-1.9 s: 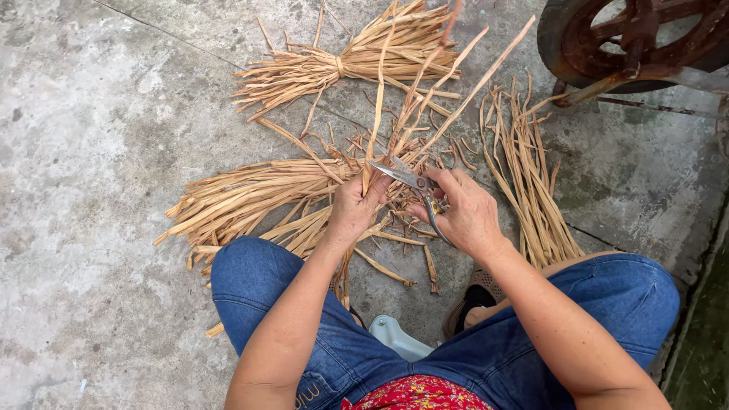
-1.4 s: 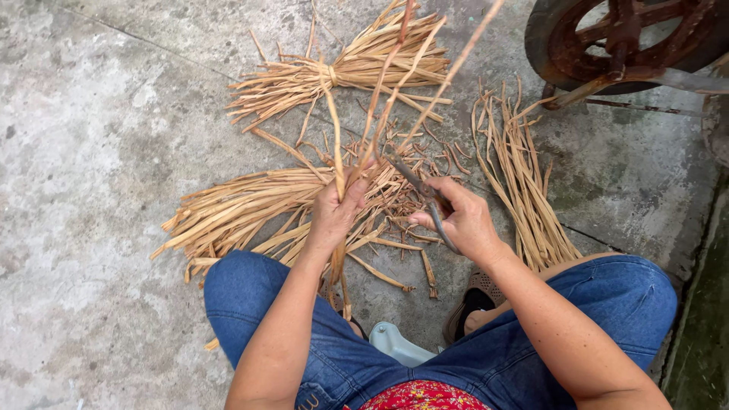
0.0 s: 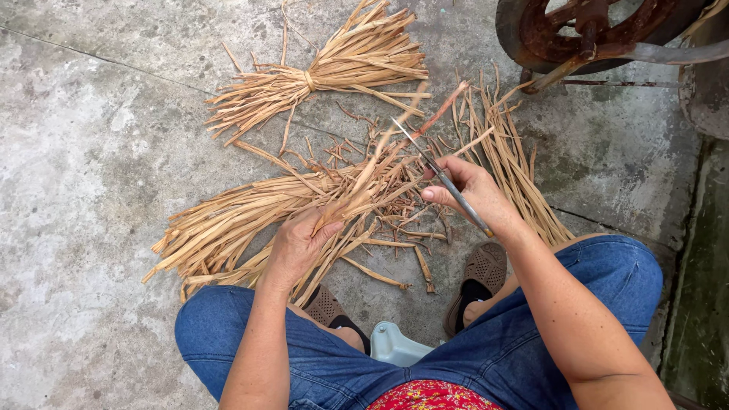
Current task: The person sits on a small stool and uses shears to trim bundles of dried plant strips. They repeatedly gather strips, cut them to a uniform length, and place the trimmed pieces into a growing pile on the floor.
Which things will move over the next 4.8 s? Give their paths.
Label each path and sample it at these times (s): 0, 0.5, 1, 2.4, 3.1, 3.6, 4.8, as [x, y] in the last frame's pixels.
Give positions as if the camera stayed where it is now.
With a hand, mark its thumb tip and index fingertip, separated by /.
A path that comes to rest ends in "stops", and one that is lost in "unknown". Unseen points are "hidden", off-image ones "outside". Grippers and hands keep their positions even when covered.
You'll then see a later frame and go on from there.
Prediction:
metal shears: [439, 173] [446, 170] [446, 155] [401, 189] [377, 228] [522, 166] [514, 160]
bunch of dried plant strips: [336, 211] [336, 213] [318, 211] [268, 216] [287, 188] [512, 171] hidden
left hand: [342, 226]/[338, 205] [339, 234]/[341, 209] [324, 227]/[327, 207] [287, 206]/[292, 197] [289, 185]/[293, 173] [289, 206]/[286, 196] [309, 260]/[305, 252]
right hand: [421, 194]/[427, 177] [437, 185]/[432, 175] [436, 173]/[432, 173] [379, 228]/[387, 190] [371, 251]/[374, 234] [513, 187]/[535, 173] [498, 186]/[505, 166]

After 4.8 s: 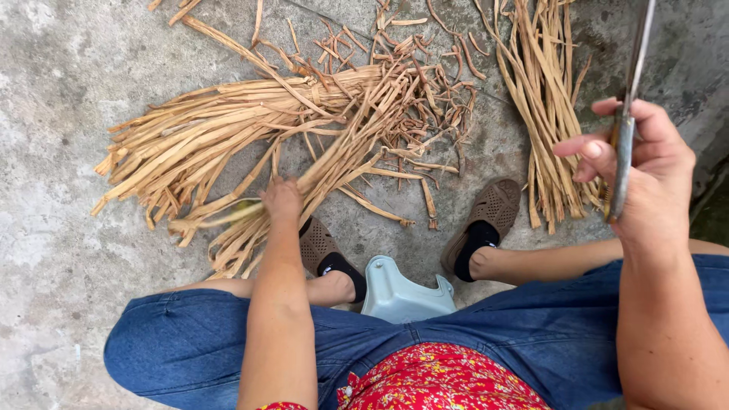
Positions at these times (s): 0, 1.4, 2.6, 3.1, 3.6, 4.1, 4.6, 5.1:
metal shears: [627, 108] [529, 122] [414, 57] [389, 187] [386, 221] [362, 226] [370, 258] [430, 191]
bunch of dried plant strips: [313, 177] [231, 174] [153, 278] [227, 195] [257, 185] [287, 163] [240, 153] [283, 137]
left hand: [298, 188]/[293, 178] [230, 145]/[235, 123] [130, 272]/[142, 215] [199, 160]/[217, 151] [245, 153]/[252, 132] [288, 140]/[301, 118] [222, 122]/[255, 92] [286, 139]/[328, 119]
right hand: [590, 145]/[605, 114] [501, 142]/[510, 114] [394, 57]/[393, 51] [370, 197]/[362, 185] [371, 257]/[375, 211] [360, 256]/[367, 218] [368, 279]/[362, 242] [418, 237]/[412, 175]

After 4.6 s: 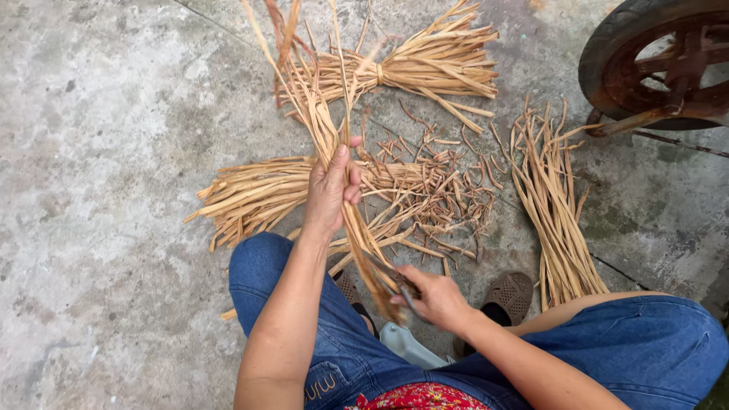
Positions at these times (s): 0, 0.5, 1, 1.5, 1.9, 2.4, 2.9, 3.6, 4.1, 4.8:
metal shears: [399, 282] [453, 216] [448, 199] [484, 198] [499, 195] [490, 197] [479, 204] [488, 202] [464, 200] [497, 183]
bunch of dried plant strips: [336, 177] [366, 170] [385, 186] [359, 178] [365, 183] [375, 185] [377, 188] [336, 182] [366, 197] [373, 218]
left hand: [342, 149]/[359, 142] [371, 167]/[392, 169] [397, 185]/[395, 208] [371, 182]/[377, 196] [375, 192]/[375, 206] [384, 197]/[379, 211] [385, 198]/[378, 208] [341, 181]/[352, 192] [374, 202]/[374, 219] [381, 227]/[383, 244]
right hand: [394, 300]/[395, 269] [442, 243]/[442, 208] [441, 229]/[452, 195] [471, 230]/[491, 192] [496, 217]/[479, 199] [483, 219]/[472, 205] [470, 226]/[464, 210] [483, 215]/[469, 213] [458, 213]/[444, 211] [484, 202]/[479, 193]

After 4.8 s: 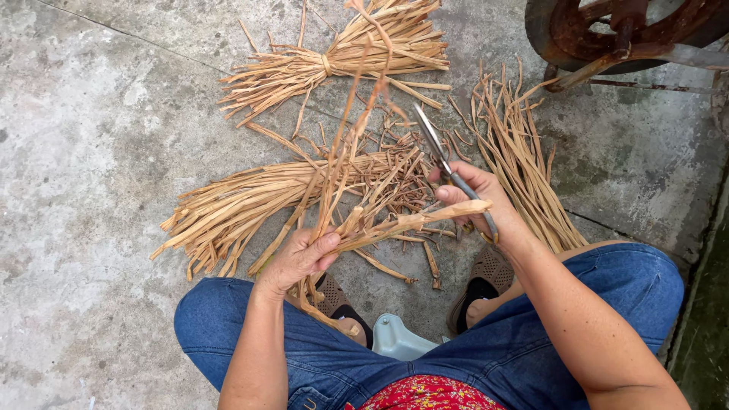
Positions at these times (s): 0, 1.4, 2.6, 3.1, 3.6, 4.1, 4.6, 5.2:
metal shears: [448, 169] [438, 194] [417, 195] [393, 211] [447, 177] [449, 165] [364, 257] [384, 252]
bunch of dried plant strips: [328, 228] [350, 244] [302, 212] [298, 218] [304, 219] [292, 215] [298, 197] [307, 191]
left hand: [337, 236]/[345, 251] [356, 254]/[362, 265] [293, 217]/[328, 218] [287, 233]/[327, 242] [291, 239]/[327, 248] [286, 220]/[319, 223] [290, 177]/[309, 186] [256, 131]/[275, 139]
right hand: [437, 192]/[432, 182] [422, 214]/[419, 195] [411, 214]/[401, 201] [376, 225]/[375, 203] [421, 192]/[433, 157] [428, 186]/[433, 170] [344, 282]/[348, 240] [376, 270]/[375, 255]

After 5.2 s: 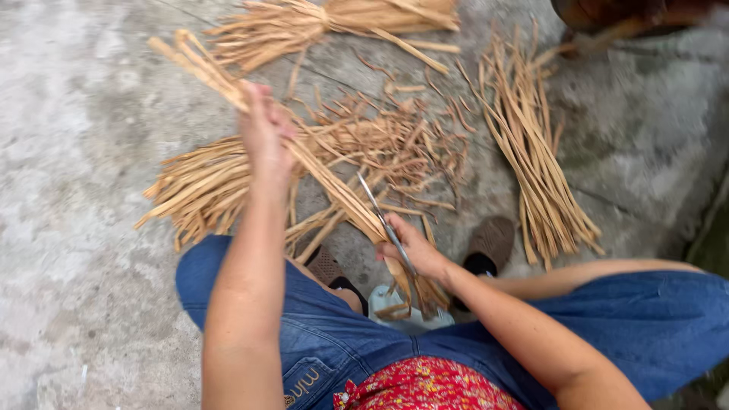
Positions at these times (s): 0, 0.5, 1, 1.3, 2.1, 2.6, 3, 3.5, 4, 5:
metal shears: [387, 228] [522, 158] [544, 177] [570, 157] [572, 132] [545, 141] [507, 161] [405, 179] [428, 182] [393, 246]
bunch of dried plant strips: [305, 159] [403, 52] [528, 147] [542, 160] hidden hidden hidden hidden hidden hidden
bunch of dried plant strips: hidden [342, 212] [342, 212] [320, 219] [323, 167] [328, 172] [320, 151] [324, 142] [314, 148] [285, 135]
left hand: [248, 88]/[270, 99] [352, 6]/[351, 3] [337, 155]/[323, 149] [308, 215]/[290, 205] [336, 180]/[333, 179] [349, 186]/[347, 187] [317, 122]/[317, 113] [337, 112]/[338, 109] [288, 97]/[299, 102] [271, 97]/[288, 87]
right hand: [379, 246]/[377, 230] [506, 169]/[513, 145] [530, 191]/[554, 180] [546, 162]/[583, 147] [564, 113]/[572, 121] [529, 137]/[528, 133] [475, 185]/[486, 151] [398, 213]/[409, 174] [416, 211]/[418, 184] [384, 262]/[390, 241]

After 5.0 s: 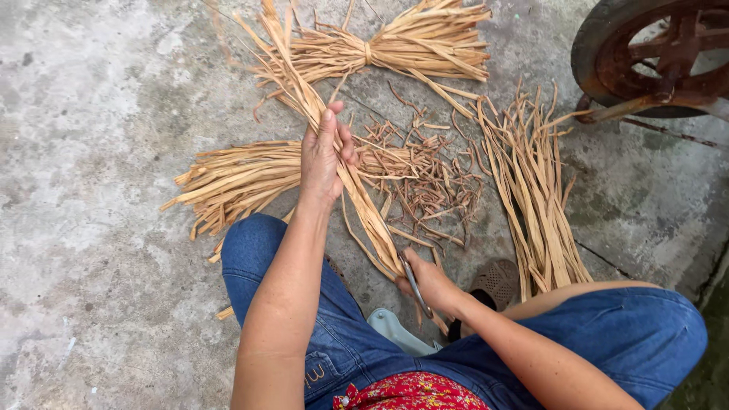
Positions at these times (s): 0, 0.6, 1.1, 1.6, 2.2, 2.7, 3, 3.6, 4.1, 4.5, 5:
metal shears: [407, 269] [479, 195] [485, 192] [494, 192] [460, 197] [488, 201] [483, 195] [483, 204] [508, 183] [469, 207] [507, 176]
bunch of dried plant strips: [333, 148] [376, 161] [408, 182] [397, 179] [398, 188] [383, 176] [392, 178] [385, 190] [382, 192] [347, 170] [339, 180]
left hand: [329, 114]/[344, 108] [383, 150]/[404, 147] [420, 190]/[418, 184] [409, 183]/[405, 178] [418, 193]/[409, 174] [397, 175]/[398, 173] [403, 185]/[403, 184] [400, 200]/[397, 180] [392, 206]/[391, 189] [346, 177]/[365, 171] [332, 189]/[352, 191]
right hand: [396, 283]/[404, 264] [456, 221]/[479, 184] [461, 213]/[486, 182] [467, 217]/[486, 189] [443, 229]/[465, 193] [461, 213]/[475, 196] [458, 211]/[471, 196] [498, 220]/[458, 218] [497, 195]/[486, 198] [466, 218]/[446, 212] [482, 188]/[481, 175]

